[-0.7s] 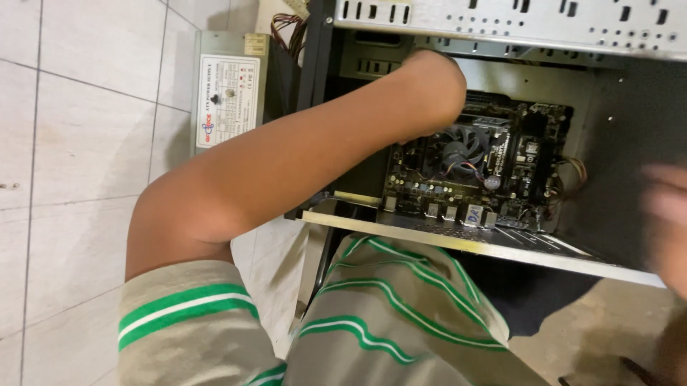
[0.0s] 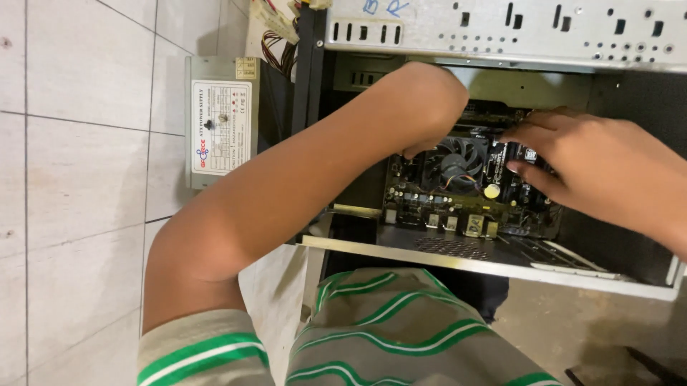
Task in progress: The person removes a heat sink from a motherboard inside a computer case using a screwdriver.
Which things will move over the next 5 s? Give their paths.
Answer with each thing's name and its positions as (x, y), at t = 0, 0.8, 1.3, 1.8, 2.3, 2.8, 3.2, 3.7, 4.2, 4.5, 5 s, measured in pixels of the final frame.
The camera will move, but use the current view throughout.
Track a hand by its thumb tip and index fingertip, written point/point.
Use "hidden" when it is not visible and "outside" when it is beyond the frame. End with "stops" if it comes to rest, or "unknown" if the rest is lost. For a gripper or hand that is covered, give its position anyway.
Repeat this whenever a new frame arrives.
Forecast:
CPU heat sink with black fan: (454, 165) (454, 165) (454, 165) (454, 165) (454, 165) (454, 165) (454, 165) (454, 165) (442, 157) (435, 152) (438, 147)
left hand: (404, 156)/(435, 114) (439, 136)/(442, 128) (429, 158)/(447, 132) (429, 156)/(445, 138) (446, 149)/(454, 139) (425, 183)/(405, 177) (457, 115)/(454, 119) (478, 105)/(488, 105) (474, 98)/(468, 110) (478, 99)/(476, 114) (481, 106)/(474, 115)
right hand: (520, 166)/(508, 138) (488, 170)/(469, 129) (512, 172)/(512, 160) (507, 174)/(510, 184) (496, 178)/(504, 186) (507, 172)/(511, 153) (425, 186)/(441, 183) (495, 139)/(501, 102) (418, 156)/(447, 158) (423, 155)/(428, 161) (419, 153)/(452, 166)

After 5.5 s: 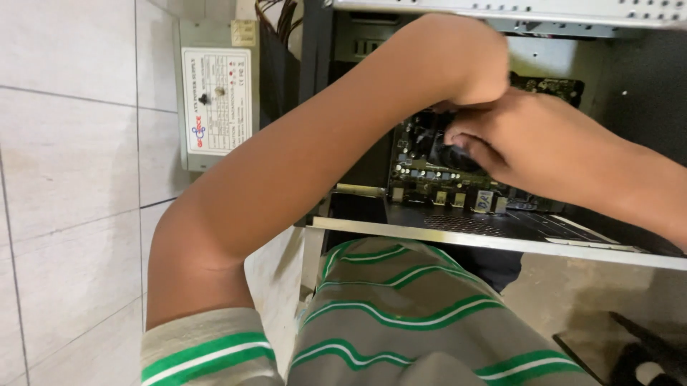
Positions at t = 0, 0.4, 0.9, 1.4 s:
CPU heat sink with black fan: (464, 146) (465, 144) (531, 151) (644, 134)
left hand: (475, 86)/(453, 111) (479, 73)/(490, 63) (484, 80)/(475, 87) outside/(595, 89)
right hand: (473, 142)/(464, 152) (475, 184)/(495, 130) (550, 205)/(565, 104) outside

